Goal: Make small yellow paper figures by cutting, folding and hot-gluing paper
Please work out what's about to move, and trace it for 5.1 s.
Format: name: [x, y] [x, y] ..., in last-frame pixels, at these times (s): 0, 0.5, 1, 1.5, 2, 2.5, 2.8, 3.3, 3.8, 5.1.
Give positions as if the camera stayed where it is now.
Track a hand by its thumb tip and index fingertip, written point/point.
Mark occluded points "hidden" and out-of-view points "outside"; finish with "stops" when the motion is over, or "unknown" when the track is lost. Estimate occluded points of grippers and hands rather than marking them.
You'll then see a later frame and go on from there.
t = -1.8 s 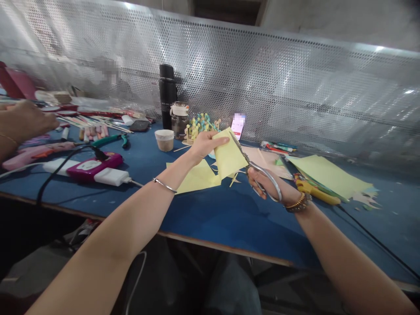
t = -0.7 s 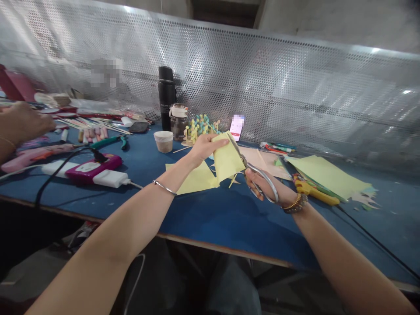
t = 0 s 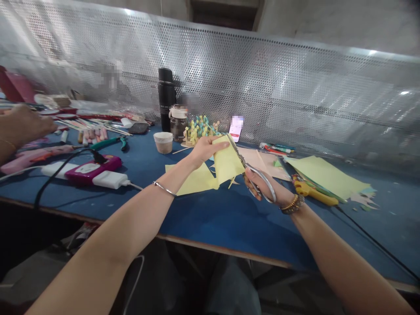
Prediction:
metal scissors: [249, 168] [249, 168] [248, 168] [248, 169] [259, 178] [277, 181] [277, 182] [278, 184] stops
yellow paper sheet: [227, 160] [228, 161] [228, 162] [222, 160] [175, 149] [172, 165] stops
narrow yellow paper strip: hidden hidden hidden hidden hidden hidden hidden hidden [220, 176] [240, 166]
thin yellow stick: [232, 182] [232, 182] [232, 182] [232, 182] [232, 182] [232, 182] [232, 182] [232, 182] hidden [246, 181]
left hand: [229, 144]/[227, 147] [230, 145]/[228, 148] [231, 146]/[229, 149] [222, 137]/[219, 142] [208, 140]/[201, 139] [220, 177]/[218, 176] [220, 177]/[220, 177] [222, 175]/[224, 173] [236, 168]/[232, 172] [243, 166]/[242, 169]
right hand: [245, 170]/[249, 185] [243, 172]/[246, 183] [243, 172]/[246, 183] [243, 173]/[249, 185] [266, 191]/[271, 185] [287, 185]/[291, 183] [264, 175]/[262, 174] [253, 173]/[250, 173] [240, 177]/[239, 179] [246, 168]/[249, 157]

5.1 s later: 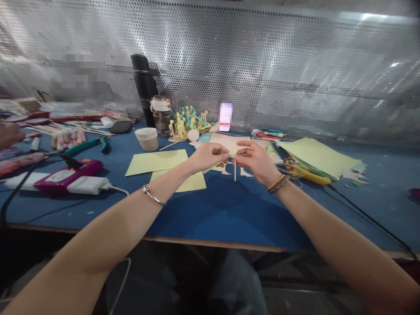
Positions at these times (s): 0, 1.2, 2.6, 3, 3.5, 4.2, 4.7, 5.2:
narrow yellow paper strip: [228, 156] [221, 146] stops
yellow hot glue gun: [308, 175] [308, 175] [311, 139] [310, 129] [317, 137] [311, 156] [309, 154] [348, 131]
left hand: [231, 156]/[230, 159] [225, 146]/[223, 147] stops
right hand: [234, 157]/[237, 145] [262, 152]/[260, 147] [304, 152]/[308, 145] [291, 134]/[292, 135] [298, 145]/[301, 143] [296, 163]/[305, 166] [296, 162]/[304, 167] [325, 130]/[323, 137]

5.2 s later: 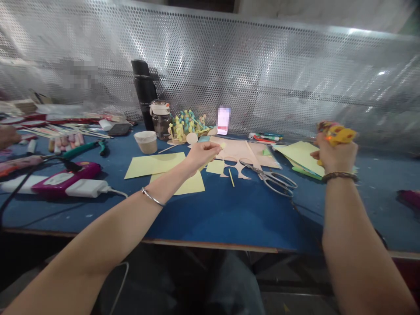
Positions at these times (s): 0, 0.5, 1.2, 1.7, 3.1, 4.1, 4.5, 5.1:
narrow yellow paper strip: [219, 149] [208, 161] stops
yellow hot glue gun: [337, 136] [251, 150] [251, 150] [251, 150] [250, 154] [253, 149] stops
right hand: [317, 135]/[316, 141] [238, 156]/[238, 165] [242, 154]/[244, 165] [241, 155]/[244, 166] [241, 162]/[244, 163] [240, 156]/[242, 165] [240, 155]/[243, 166] [239, 156]/[245, 167]

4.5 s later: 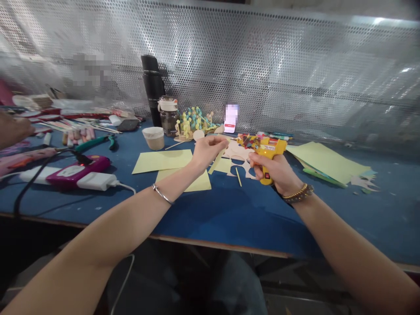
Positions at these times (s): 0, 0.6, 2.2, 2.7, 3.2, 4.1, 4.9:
narrow yellow paper strip: [217, 158] [217, 159] [217, 159] [217, 158] [216, 158] [230, 165] [264, 150]
yellow hot glue gun: [266, 148] [267, 148] [262, 151] [334, 157] [345, 202] [352, 205] [352, 205]
left hand: [229, 142]/[228, 145] [229, 143]/[228, 144] [229, 141]/[227, 143] [228, 139]/[227, 141] [227, 141]/[226, 142] [238, 147]/[235, 147] [240, 177]/[240, 181]
right hand: [249, 154]/[252, 165] [248, 154]/[254, 166] [245, 158]/[250, 163] [320, 174]/[320, 160] [361, 197]/[346, 184] [234, 155]/[235, 157] [266, 142]/[268, 145]

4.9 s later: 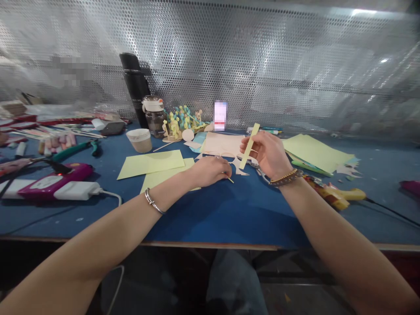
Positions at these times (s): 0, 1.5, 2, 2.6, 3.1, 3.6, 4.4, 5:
narrow yellow paper strip: [249, 146] [245, 160] stops
thin yellow stick: [230, 179] [218, 140] [225, 142] [228, 143] stops
left hand: [229, 175]/[229, 178] [221, 140]/[229, 140] [226, 144]/[229, 145] [227, 146]/[228, 141] stops
right hand: [251, 138]/[253, 141] [236, 148]/[242, 145] [235, 146]/[238, 148] [233, 149]/[237, 149] [233, 149]/[237, 149] [232, 148]/[233, 147] stops

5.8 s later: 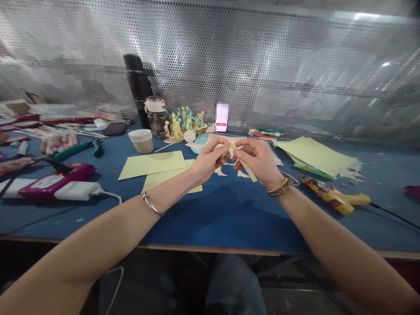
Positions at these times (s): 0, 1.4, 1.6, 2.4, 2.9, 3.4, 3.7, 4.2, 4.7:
narrow yellow paper strip: [245, 164] [242, 168] [239, 165] [237, 163] [238, 170] [234, 170] [235, 170] [232, 169] [225, 161]
left hand: [230, 145]/[228, 148] [229, 146]/[227, 152] [227, 145]/[226, 151] [228, 146]/[226, 150] [233, 148]/[230, 154] [234, 150]/[230, 159] [234, 150]/[230, 159] [234, 151]/[232, 159] [234, 151]/[235, 157]

